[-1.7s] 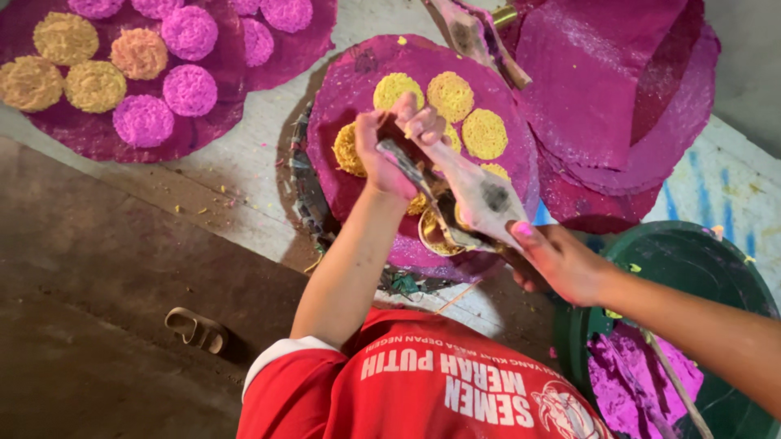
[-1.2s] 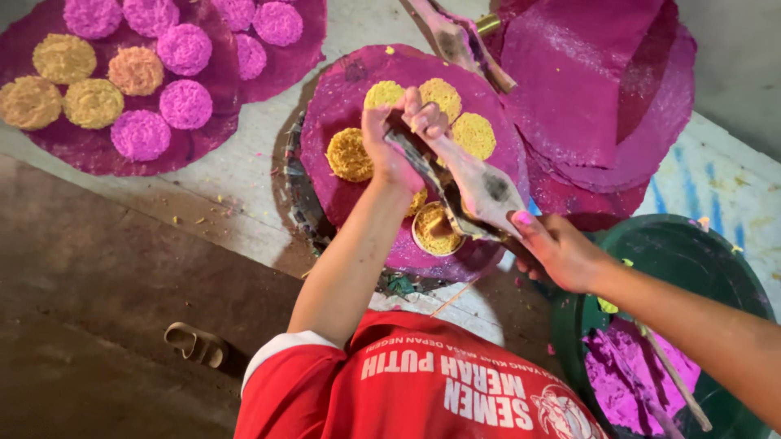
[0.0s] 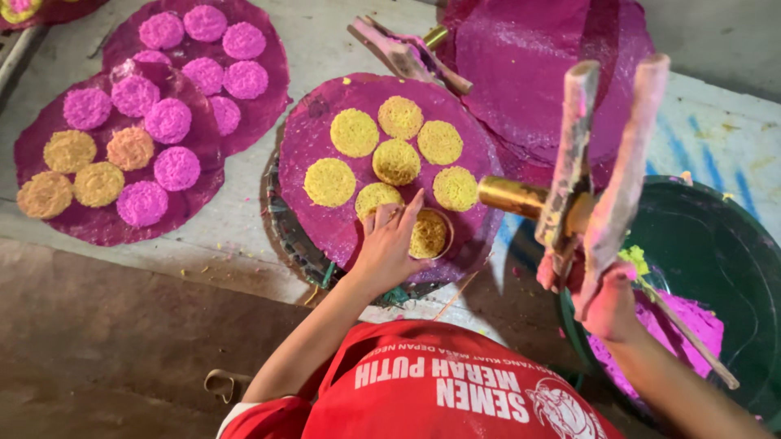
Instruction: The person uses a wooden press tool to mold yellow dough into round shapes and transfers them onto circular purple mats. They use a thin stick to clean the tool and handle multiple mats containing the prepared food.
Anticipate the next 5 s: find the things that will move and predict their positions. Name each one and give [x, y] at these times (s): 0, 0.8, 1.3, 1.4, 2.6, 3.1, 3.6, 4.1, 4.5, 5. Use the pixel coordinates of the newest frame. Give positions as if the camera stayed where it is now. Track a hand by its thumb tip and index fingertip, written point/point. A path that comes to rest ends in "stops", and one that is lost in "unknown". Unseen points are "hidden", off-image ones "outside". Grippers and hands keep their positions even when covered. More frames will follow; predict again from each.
wooden dough press with brass nozzle: [586, 213] [493, 220] [489, 187] [491, 190] [541, 408] outside [415, 315] [399, 278] [379, 274] [367, 257]
thin white ring mold: [428, 234] [345, 269] stops
left hand: [433, 268]/[418, 189] [421, 198]/[426, 144] [412, 98]/[419, 124] [411, 106]/[421, 134] [604, 434]/outside [390, 358]/[403, 333] [371, 332]/[405, 309] [378, 323]/[402, 290] [353, 314]/[380, 286] [337, 295]/[362, 263]
right hand: [638, 270]/[554, 247] [551, 240]/[513, 263] [531, 193]/[540, 240] [533, 197]/[542, 236] outside/[630, 350] outside [589, 297]/[599, 287] [461, 315]/[448, 338] [459, 307]/[421, 301] [445, 290]/[382, 284]

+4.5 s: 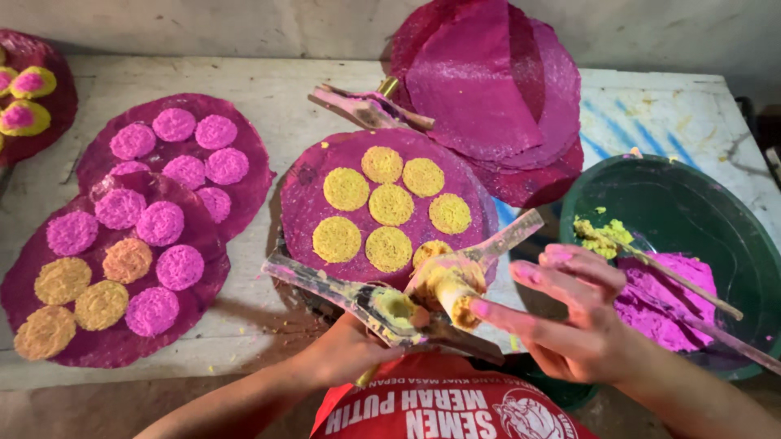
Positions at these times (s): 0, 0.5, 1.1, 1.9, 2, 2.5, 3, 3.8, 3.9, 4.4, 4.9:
wooden dough press with brass nozzle: [417, 305] [400, 292] [361, 270] [458, 277] [481, 280] [492, 268] [447, 239] [522, 230] [519, 230] [488, 210] [444, 193]
thin wooden stick: [481, 313] [481, 313] [481, 313] [600, 302] [597, 306] [591, 305] [610, 300] [516, 313] [512, 313] [508, 300] [558, 295]
left hand: [405, 349]/[420, 317] [383, 335]/[397, 300] [355, 314]/[361, 280] [485, 313]/[483, 286] [510, 321]/[504, 292] [519, 308]/[509, 274] [478, 270]/[463, 239] [556, 265]/[548, 235] [553, 264]/[545, 235] [520, 246]/[511, 223] [490, 215]/[466, 198]
right hand: [513, 309]/[482, 311] [496, 297]/[444, 306] [514, 300]/[511, 288] [669, 314]/[660, 303] [707, 317]/[685, 308] [689, 324]/[671, 310] [698, 309]/[699, 301] [555, 303]/[539, 305] [549, 301]/[532, 306] [547, 325]/[545, 304] [621, 318]/[614, 307]

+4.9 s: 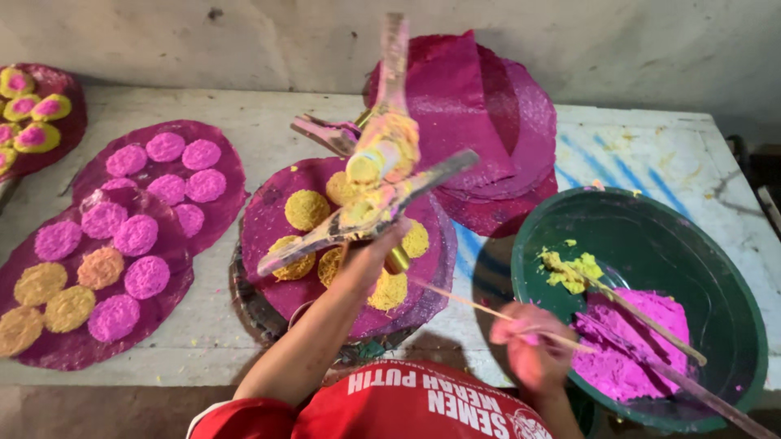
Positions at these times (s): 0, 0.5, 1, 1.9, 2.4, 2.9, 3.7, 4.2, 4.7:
wooden dough press with brass nozzle: [372, 205] [384, 276] [391, 281] [393, 282] [392, 279] [394, 282] [389, 290] stops
thin wooden stick: [500, 316] [469, 381] [448, 342] [427, 334] [414, 334] [409, 335] [409, 343] stops
left hand: [411, 227]/[399, 212] [387, 279]/[363, 233] [390, 280]/[376, 235] [390, 271]/[376, 231] [388, 276]/[379, 235] [383, 274]/[381, 236] [380, 278]/[361, 234] [380, 275]/[367, 237] [383, 281]/[373, 243]
right hand: [527, 335]/[522, 324] [546, 405]/[525, 394] [469, 382]/[470, 361] [437, 336]/[438, 336] [419, 352]/[426, 348] [420, 359]/[420, 353] [422, 373]/[423, 362] [414, 375]/[414, 364] [416, 373]/[422, 363]

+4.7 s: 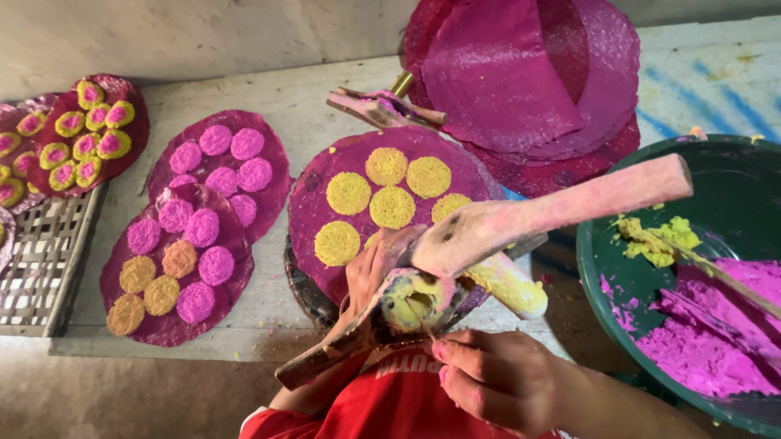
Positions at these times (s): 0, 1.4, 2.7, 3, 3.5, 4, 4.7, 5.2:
wooden dough press with brass nozzle: [427, 278] [430, 274] [441, 269] [447, 261] [339, 176] [362, 194] [369, 199] [384, 213]
thin wooden stick: [439, 345] [464, 349] [459, 359] [464, 350] [622, 270] [554, 246] [547, 267] [569, 262]
left hand: [419, 269]/[402, 232] [427, 264]/[418, 228] [432, 270]/[425, 230] [436, 267]/[428, 226] [357, 212]/[380, 175] [373, 222]/[409, 191] [380, 229]/[414, 200] [405, 251]/[436, 214]
right hand: [448, 384]/[451, 377] [458, 347]/[442, 330] [445, 347]/[436, 327] [447, 332]/[437, 315] [675, 304]/[666, 292] [582, 241]/[590, 239] [587, 261]/[592, 268] [610, 256]/[612, 247]

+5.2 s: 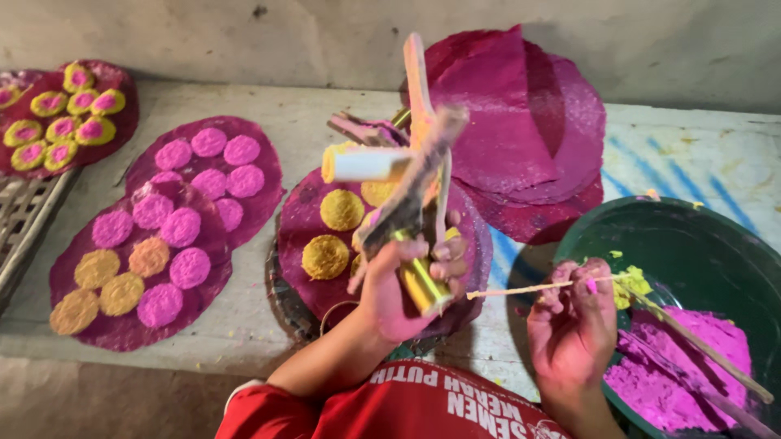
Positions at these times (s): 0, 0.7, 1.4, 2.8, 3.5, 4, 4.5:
wooden dough press with brass nozzle: [403, 213] [421, 227] [396, 214] [380, 206] [380, 206] [404, 228] [378, 233]
thin wooden stick: [549, 287] [579, 311] [568, 291] [519, 304] [532, 304] [571, 315] [583, 323]
left hand: [418, 250]/[448, 222] [450, 281]/[451, 254] [417, 252]/[434, 219] [389, 225]/[418, 217] [391, 225]/[418, 217] [426, 275]/[435, 239] [419, 266]/[411, 243]
right hand: [585, 284]/[585, 277] [603, 322]/[620, 322] [607, 300]/[612, 298] [543, 308]/[548, 310] [555, 303]/[562, 312] [598, 323]/[607, 327] [602, 332]/[623, 328]

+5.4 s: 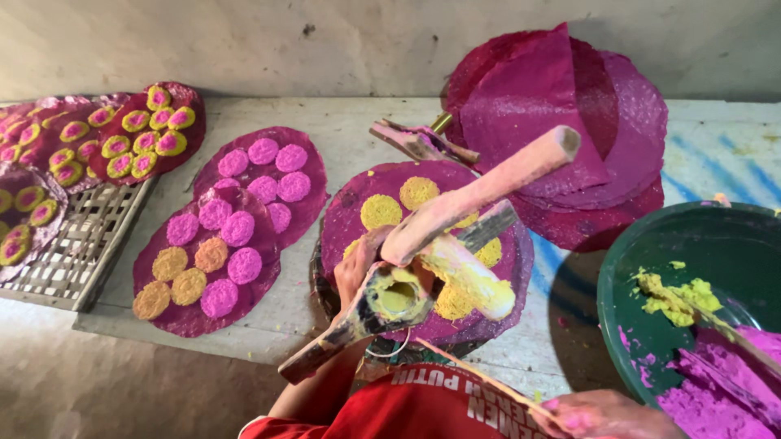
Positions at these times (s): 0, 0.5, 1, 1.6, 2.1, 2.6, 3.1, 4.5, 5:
wooden dough press with brass nozzle: [409, 274] [415, 284] [406, 289] [360, 288] [383, 284] [369, 287] [363, 289] [371, 291] [364, 283]
thin wooden stick: [494, 383] [453, 363] [413, 361] [361, 358] [375, 355] [379, 391] [378, 394] [383, 381] [388, 361]
left hand: [412, 258]/[390, 231] [415, 272]/[396, 240] [393, 274]/[393, 246] [347, 273]/[349, 242] [372, 273]/[366, 239] [358, 274]/[359, 241] [351, 275]/[355, 241] [365, 276]/[362, 241] [354, 269]/[356, 234]
right hand: [570, 423]/[558, 433] [490, 418]/[481, 385] [419, 396]/[413, 379] [369, 391]/[359, 379] [373, 369]/[362, 354] [379, 380]/[366, 356] [374, 371]/[360, 355] [377, 360]/[363, 342] [419, 399]/[418, 391]

